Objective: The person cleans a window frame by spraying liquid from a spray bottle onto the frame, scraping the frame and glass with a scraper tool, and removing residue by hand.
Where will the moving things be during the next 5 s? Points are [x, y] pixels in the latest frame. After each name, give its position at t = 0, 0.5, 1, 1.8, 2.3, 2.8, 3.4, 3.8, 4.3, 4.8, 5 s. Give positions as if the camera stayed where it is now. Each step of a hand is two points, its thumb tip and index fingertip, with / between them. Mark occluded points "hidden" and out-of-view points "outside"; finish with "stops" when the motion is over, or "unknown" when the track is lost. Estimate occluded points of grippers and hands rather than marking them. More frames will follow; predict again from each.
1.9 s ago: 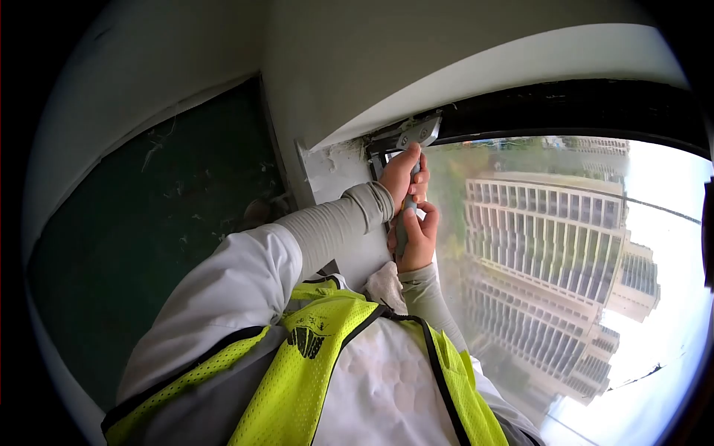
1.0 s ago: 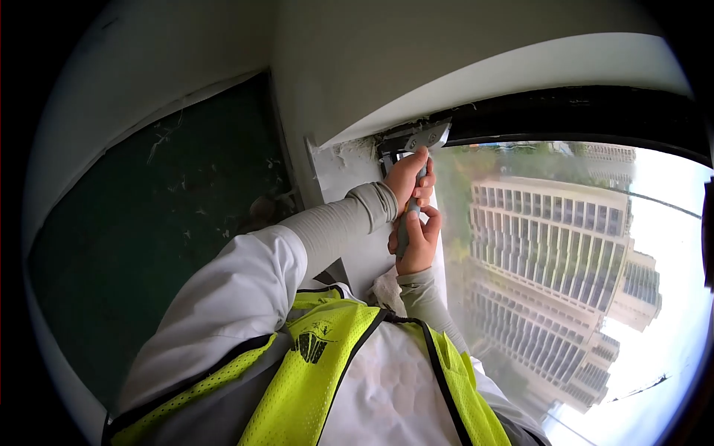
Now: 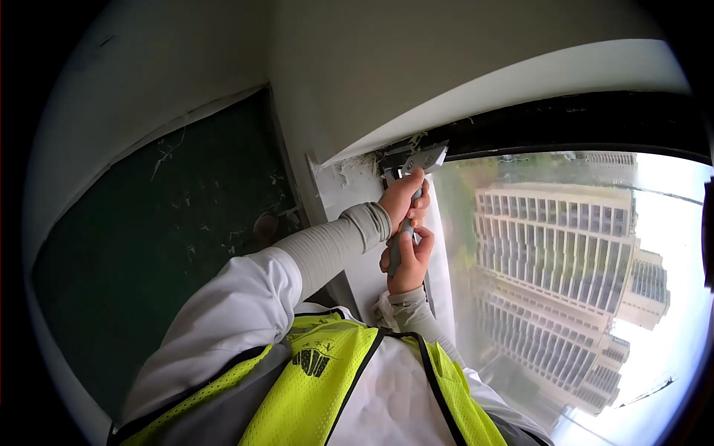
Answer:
metal scraper with grey handle: [416, 194] [414, 195] [409, 190] [407, 195] [392, 191] [315, 300] [132, 301] [126, 306] [144, 319] [219, 324] [277, 329]
left hand: [421, 166]/[426, 190] [414, 165]/[422, 188] [410, 162]/[417, 185] [409, 169]/[415, 192] [369, 173]/[385, 184] [175, 220]/[199, 202] [69, 247]/[86, 225] [66, 239]/[87, 217] [90, 256]/[108, 237] [108, 256]/[107, 239] [102, 264]/[104, 256]
right hand: [406, 231]/[411, 226] [406, 230]/[412, 225] [402, 227]/[409, 223] [397, 231]/[403, 226] [383, 221]/[388, 216] [352, 350]/[332, 324] [158, 365]/[160, 342] [152, 372]/[152, 347] [173, 388]/[168, 360] [225, 380]/[226, 348] [249, 359]/[258, 349]

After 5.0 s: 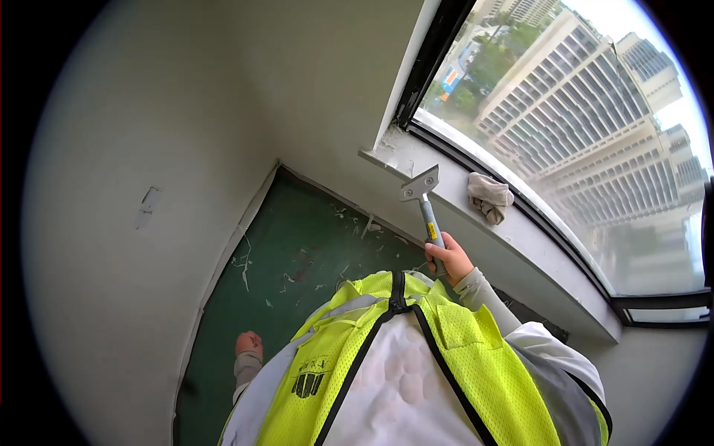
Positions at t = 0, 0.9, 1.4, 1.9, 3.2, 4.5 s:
metal scraper with grey handle: [427, 211] [462, 121] [448, 104] [448, 96] [450, 95] [444, 105]
left hand: [261, 344]/[258, 339] [385, 180]/[395, 194] [439, 88]/[450, 97] [441, 82]/[451, 92] [443, 80]/[455, 89] [430, 89]/[443, 97]
right hand: [427, 245]/[428, 243] [466, 126]/[459, 132] [460, 117]/[451, 121] [464, 119]/[455, 113] [466, 112]/[458, 109] [456, 121]/[448, 117]

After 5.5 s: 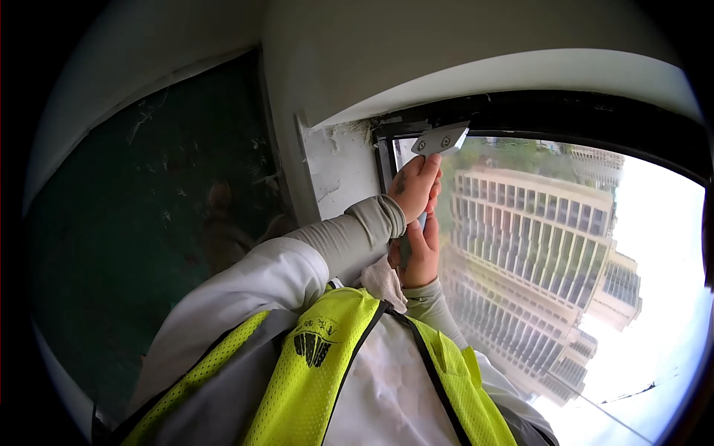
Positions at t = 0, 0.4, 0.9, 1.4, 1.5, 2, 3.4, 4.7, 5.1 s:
metal scraper with grey handle: [428, 184] [428, 185] [425, 182] [411, 248] [408, 250] [411, 252] [417, 225] [397, 232] [397, 197]
left hand: [436, 154]/[438, 178] [435, 154]/[437, 178] [430, 154]/[434, 176] [413, 131]/[405, 132] [418, 130]/[410, 130] [425, 128]/[417, 127] [326, 180]/[330, 182] [333, 213]/[333, 201] [342, 216]/[343, 197]
right hand: [412, 220]/[411, 207] [417, 219]/[417, 204] [421, 217]/[418, 202] [405, 288]/[406, 275] [403, 292]/[405, 278] [402, 291]/[404, 277] [405, 270]/[402, 255] [392, 273]/[391, 257] [387, 230]/[388, 221]

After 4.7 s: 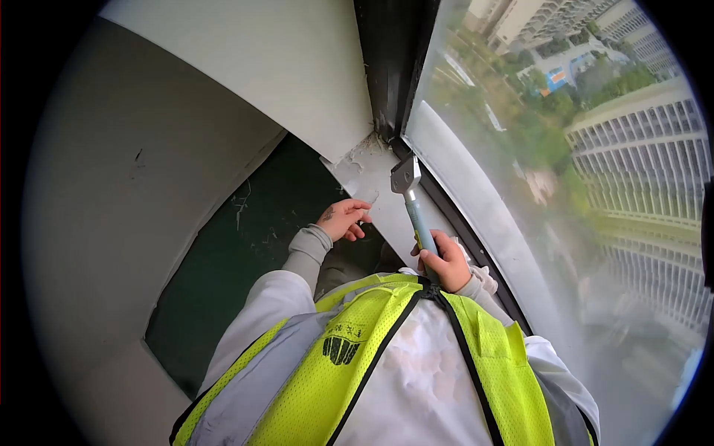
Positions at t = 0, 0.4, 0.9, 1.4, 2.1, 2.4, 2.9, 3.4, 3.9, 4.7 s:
metal scraper with grey handle: [415, 212] [395, 181] [391, 161] [391, 152] [398, 151] [390, 145] [391, 150] stops
left hand: [364, 219]/[367, 209] [369, 219]/[366, 202] [385, 154]/[404, 164] [384, 149]/[398, 161] [397, 152]/[406, 162] [387, 145]/[398, 156] [388, 152]/[398, 164] [387, 150]/[398, 162] [389, 156]/[398, 168] [388, 158]/[398, 169]
right hand: [423, 253]/[423, 238] [397, 214]/[402, 206] [393, 190]/[398, 174] [398, 181]/[404, 162] [400, 181]/[408, 162] [395, 174]/[403, 155] [397, 183]/[404, 164] [389, 179]/[393, 165] [396, 186]/[403, 169] [397, 188]/[405, 172]

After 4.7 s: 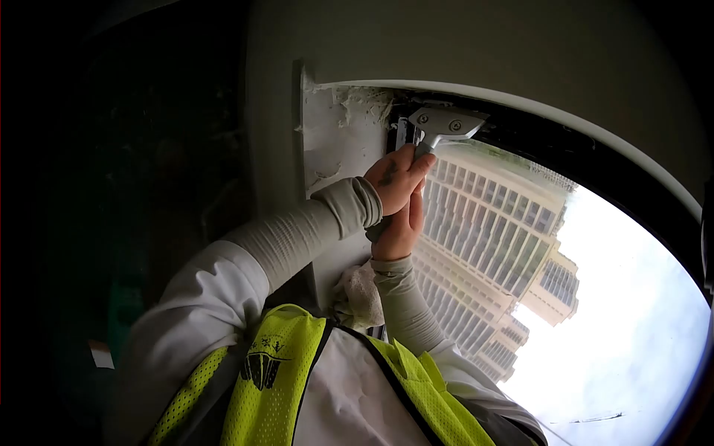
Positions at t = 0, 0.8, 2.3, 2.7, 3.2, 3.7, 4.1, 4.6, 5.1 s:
metal scraper with grey handle: [422, 154] [422, 140] [387, 211] [413, 168] [409, 161] [405, 152] [400, 169] [401, 160] [398, 162]
left hand: [430, 167]/[421, 182] [431, 150]/[421, 166] [313, 223]/[324, 216] [204, 242]/[204, 242] [198, 234]/[200, 238] [189, 231]/[193, 234] [186, 227]/[191, 228] [185, 224]/[189, 226] [156, 237]/[157, 234]
right hand: [404, 202]/[408, 180] [404, 181]/[405, 160] [373, 251]/[386, 237] [398, 197]/[402, 191] [396, 178]/[396, 183] [389, 174]/[391, 180] [385, 188]/[386, 193] [391, 189]/[414, 172] [389, 197]/[411, 178]

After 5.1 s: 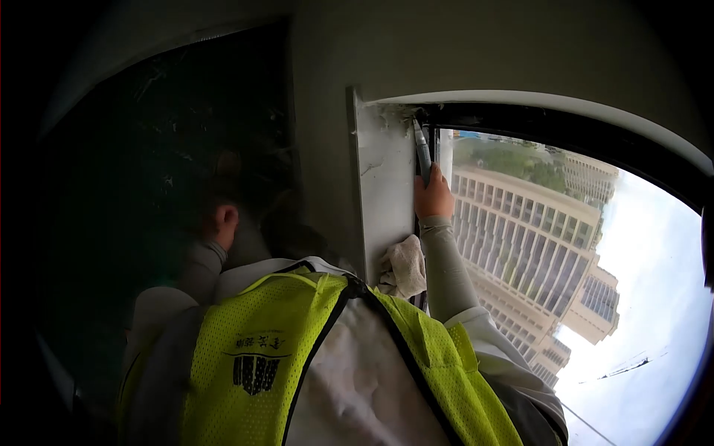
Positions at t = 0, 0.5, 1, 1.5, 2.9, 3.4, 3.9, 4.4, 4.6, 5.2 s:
metal scraper with grey handle: [423, 154] [426, 173] [432, 156] [429, 149] [481, 178] [479, 168] [478, 168] [475, 161] [476, 159] [488, 160]
left hand: [234, 213]/[234, 212] [289, 198]/[289, 193] [280, 206]/[274, 211] [271, 209]/[267, 207] [273, 176]/[271, 175] [485, 167]/[483, 183] [482, 172]/[480, 188] [479, 163]/[478, 179] [480, 157]/[480, 173] [490, 162]/[493, 180]
right hand: [418, 178]/[434, 165] [419, 195]/[429, 185] [421, 168]/[426, 168] [419, 164]/[422, 166] [473, 196]/[473, 194] [468, 191]/[473, 187] [470, 193]/[476, 185] [469, 184]/[475, 177] [469, 182]/[479, 172] [481, 189]/[483, 181]

